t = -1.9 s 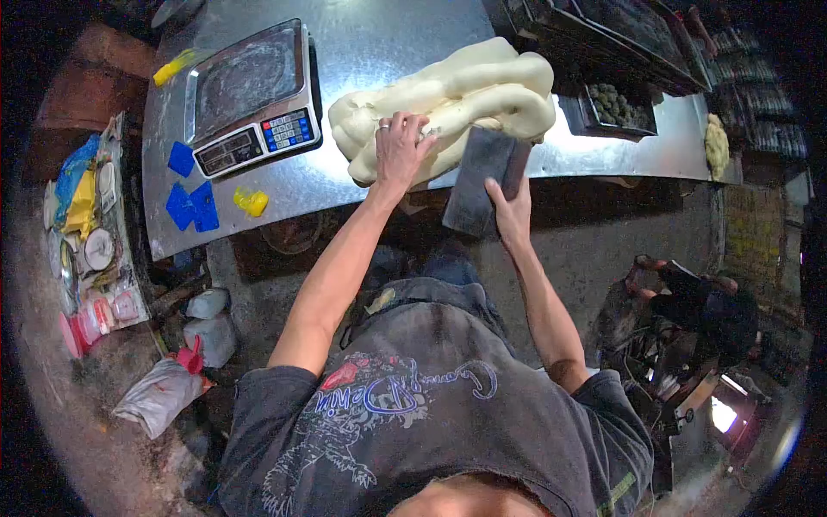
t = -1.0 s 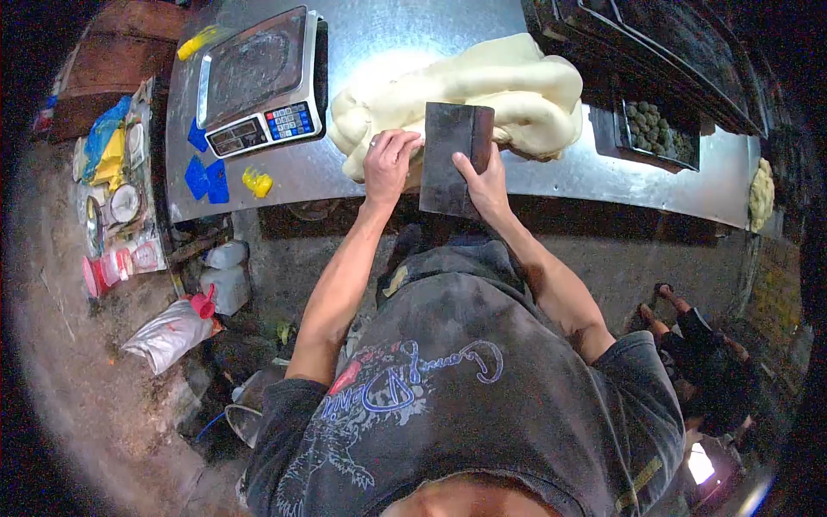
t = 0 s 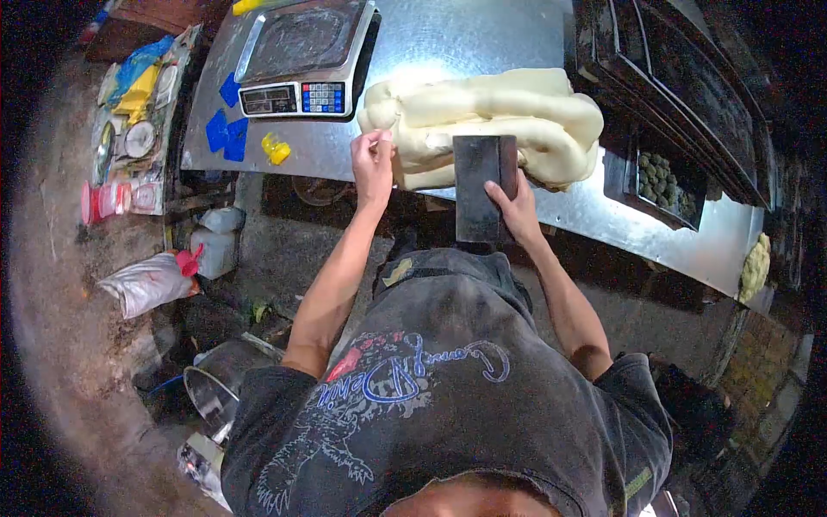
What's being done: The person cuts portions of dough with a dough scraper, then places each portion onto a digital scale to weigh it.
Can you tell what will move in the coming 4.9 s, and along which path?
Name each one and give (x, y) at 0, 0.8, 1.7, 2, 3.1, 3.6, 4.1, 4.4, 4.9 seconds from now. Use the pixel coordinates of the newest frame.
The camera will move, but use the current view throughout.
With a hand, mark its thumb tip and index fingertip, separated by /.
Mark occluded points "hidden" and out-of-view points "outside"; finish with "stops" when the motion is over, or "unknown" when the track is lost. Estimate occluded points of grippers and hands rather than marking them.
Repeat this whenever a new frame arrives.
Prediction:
metal dough scraper with wooden handle: (485, 186) (448, 164) (470, 171) (452, 160) (443, 147) (375, 132) (379, 159) (370, 158) (497, 147)
large cut dough portion: hidden hidden hidden hidden hidden (392, 168) (401, 186) (403, 193) (419, 184)
left hand: (388, 136)/(390, 135) (405, 127)/(401, 123) (394, 129)/(399, 125) (407, 135)/(405, 134) (227, 111)/(231, 106) (388, 163)/(374, 150) (410, 188)/(392, 187) (429, 217)/(400, 198) (446, 187)/(426, 153)
right hand: (490, 184)/(497, 171) (453, 156)/(455, 146) (478, 169)/(490, 162) (458, 155)/(475, 147) (438, 143)/(460, 140) (392, 139)/(389, 126) (393, 164)/(389, 150) (387, 161)/(377, 143) (496, 147)/(508, 126)

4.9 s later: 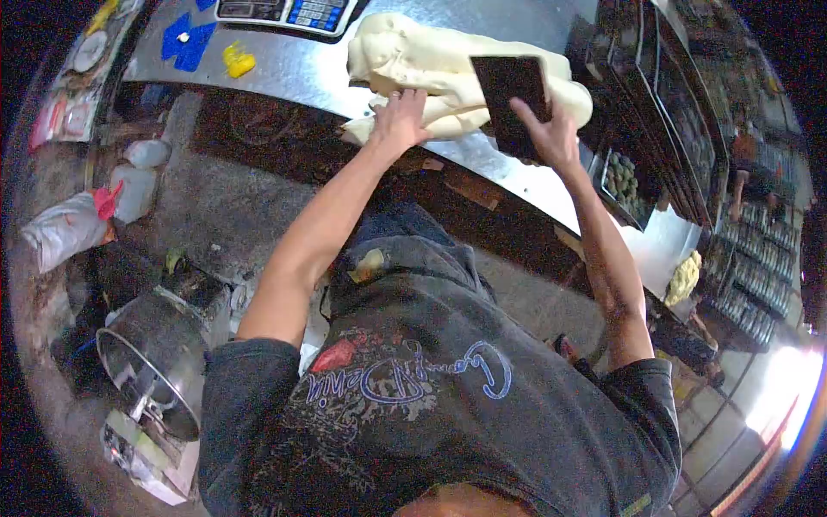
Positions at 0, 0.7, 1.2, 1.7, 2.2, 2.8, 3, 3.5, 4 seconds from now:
metal dough scraper with wooden handle: (512, 103) (424, 102) (416, 111) (461, 121) (369, 67) (353, 59) (354, 62) (354, 59) (469, 134)
large cut dough portion: (407, 121) (361, 132) outside outside stops
small cut dough piece: hidden hidden hidden hidden (348, 91) (323, 78) (289, 6) outside hidden
left hand: (431, 133)/(418, 93) (370, 131)/(344, 99) outside (383, 70)/(364, 32) (361, 93)/(343, 85) (326, 73)/(322, 69) (290, 4)/outside outside (352, 122)/(354, 112)
right hand: (514, 102)/(526, 88) (419, 120)/(439, 97) (420, 116)/(438, 102) (462, 115)/(472, 112) (373, 78)/(390, 58) (352, 67)/(374, 54) (349, 60)/(375, 50) (355, 51)/(375, 47) (479, 124)/(482, 120)

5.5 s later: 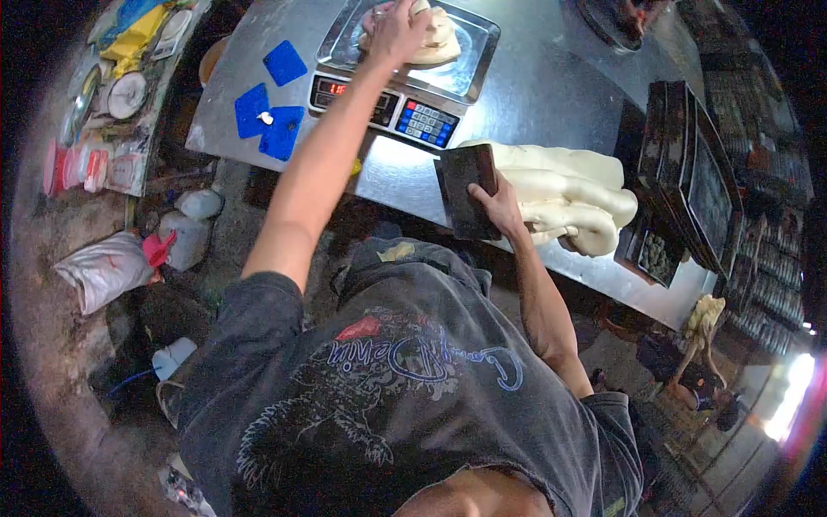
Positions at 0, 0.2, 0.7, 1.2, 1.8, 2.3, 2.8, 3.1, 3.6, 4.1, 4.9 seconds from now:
metal dough scraper with wooden handle: (470, 190) (513, 199) (551, 261) (502, 217) (467, 183) (466, 182) (540, 236) (563, 250) (518, 215) (493, 199) (559, 158)
small cut dough piece: (417, 10) (434, 15) (434, 15) (434, 15) (434, 15) (434, 15) (434, 15) (434, 15) (434, 15) hidden hidden
small cut dough piece: hidden hidden hidden (459, 195) (444, 199) (416, 19) (404, 16) stops
left hand: (426, 21)/(420, 7) (413, 4)/outside (474, 167)/(482, 134) (465, 193)/(453, 180) (440, 201)/(438, 192) (406, 6)/outside (486, 211)/(484, 197) (498, 218)/(496, 197) (483, 221)/(481, 211) (453, 29)/(451, 11) (414, 33)/(398, 9)
right hand: (472, 186)/(481, 173) (519, 192)/(523, 183) (558, 260)/(564, 251) (504, 223)/(516, 208) (467, 189)/(484, 171) (466, 181)/(483, 172) (546, 237)/(556, 222) (570, 252)/(583, 236) (522, 218)/(533, 199) (496, 196)/(501, 185) (569, 152)/(576, 144)

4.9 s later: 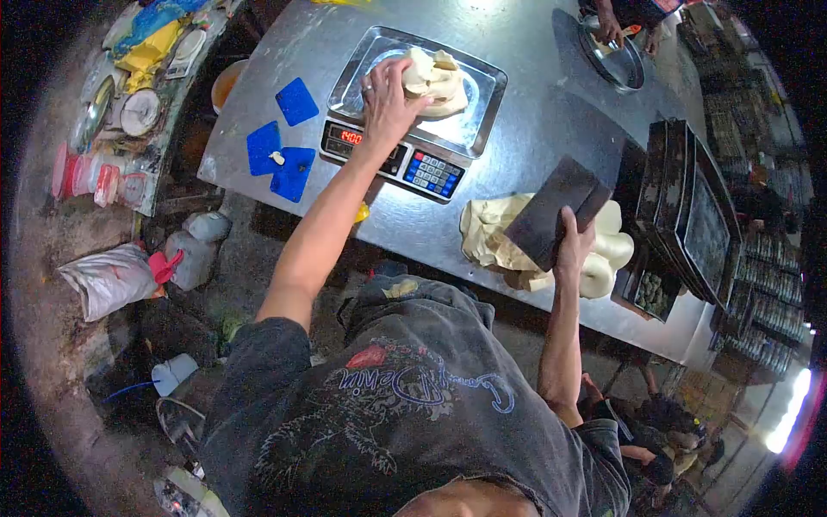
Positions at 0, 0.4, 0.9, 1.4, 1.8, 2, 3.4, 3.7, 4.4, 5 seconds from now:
metal dough scraper with wooden handle: (558, 213) (484, 90) (435, 79) (447, 96) (448, 74) (399, 77) (568, 265) (567, 266) (482, 167) (462, 65)
small cut dough piece: (417, 71) (405, 61) (399, 57) (401, 39) (391, 73) (369, 90) (404, 75) (404, 75) hidden hidden
left hand: (423, 89)/(409, 64) (410, 63)/(406, 47) (398, 53)/(393, 43) (395, 33)/(395, 22) (403, 75)/(378, 64) (391, 90)/(376, 82) (516, 254)/(512, 223) (510, 251)/(509, 219) (402, 50)/(384, 33) (418, 57)/(418, 41)
right hand: (568, 208)/(575, 198) (487, 81)/(498, 70) (433, 68)/(443, 59) (451, 84)/(457, 80) (446, 66)/(460, 52) (400, 79)/(415, 67) (580, 265)/(580, 252) (578, 264)/(582, 252) (488, 159)/(491, 146) (470, 50)/(471, 53)

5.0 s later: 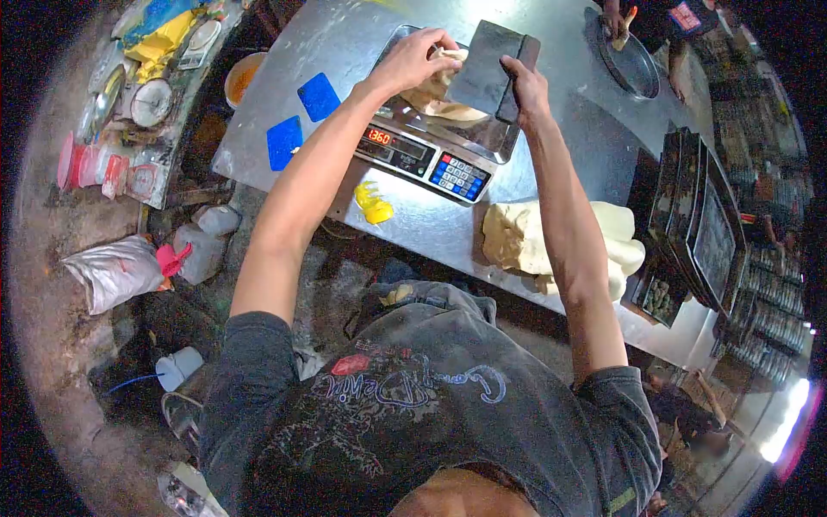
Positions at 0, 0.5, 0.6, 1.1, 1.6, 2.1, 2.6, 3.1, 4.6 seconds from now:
metal dough scraper with wooden handle: (495, 71) (487, 74) (467, 71) (441, 62) (456, 58) (445, 84) (606, 265) (592, 249) (478, 129)
thin dough trimming: (451, 58) (430, 62) (427, 64) (411, 82) (390, 88) (443, 79) (534, 239) hidden hidden
left hand: (455, 61)/(455, 45) (440, 62)/(428, 53) (435, 62)/(426, 56) (407, 79)/(408, 73) (391, 80)/(386, 81) (446, 86)/(443, 67) (538, 252)/(535, 228) (540, 249)/(540, 220) (449, 87)/(445, 78)
right hand: (504, 58)/(503, 60) (493, 58)/(512, 50) (470, 59)/(497, 47) (443, 50)/(471, 37) (454, 44)/(477, 34) (452, 70)/(463, 55) (619, 261)/(626, 253) (604, 247)/(607, 239) (483, 126)/(496, 114)

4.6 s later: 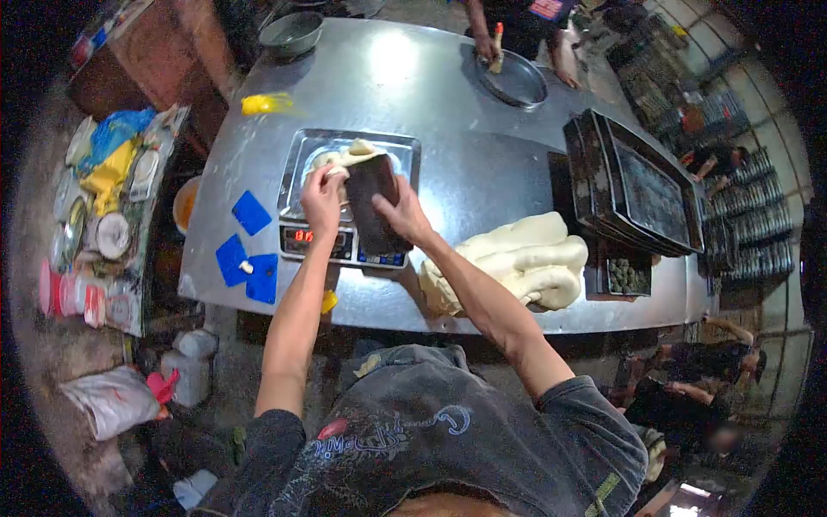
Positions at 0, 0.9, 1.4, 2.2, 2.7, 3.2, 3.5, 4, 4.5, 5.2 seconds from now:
metal dough scraper with wooden handle: (375, 203) (530, 269) (536, 264) stops
keys with dark strap: hidden hidden hidden hidden hidden (682, 111) (655, 90) (640, 94) (632, 88) hidden
left hand: (339, 176)/(333, 169) (481, 258)/(474, 249) (499, 294)/(504, 273) (492, 281)/(497, 264) (499, 267)/(496, 250) (499, 265)/(491, 255) (504, 261)/(496, 253) (501, 255)/(495, 248) (501, 248)/(492, 247) (502, 240)/(490, 243)
right hand: (375, 199)/(386, 183) (540, 254)/(535, 248) (544, 342)/(542, 337) (521, 401)/(518, 404) (679, 179)/(680, 192) (683, 103)/(683, 112) (661, 83)/(663, 90) (645, 84)/(649, 90) (638, 79)/(638, 80) (625, 77)/(623, 79)

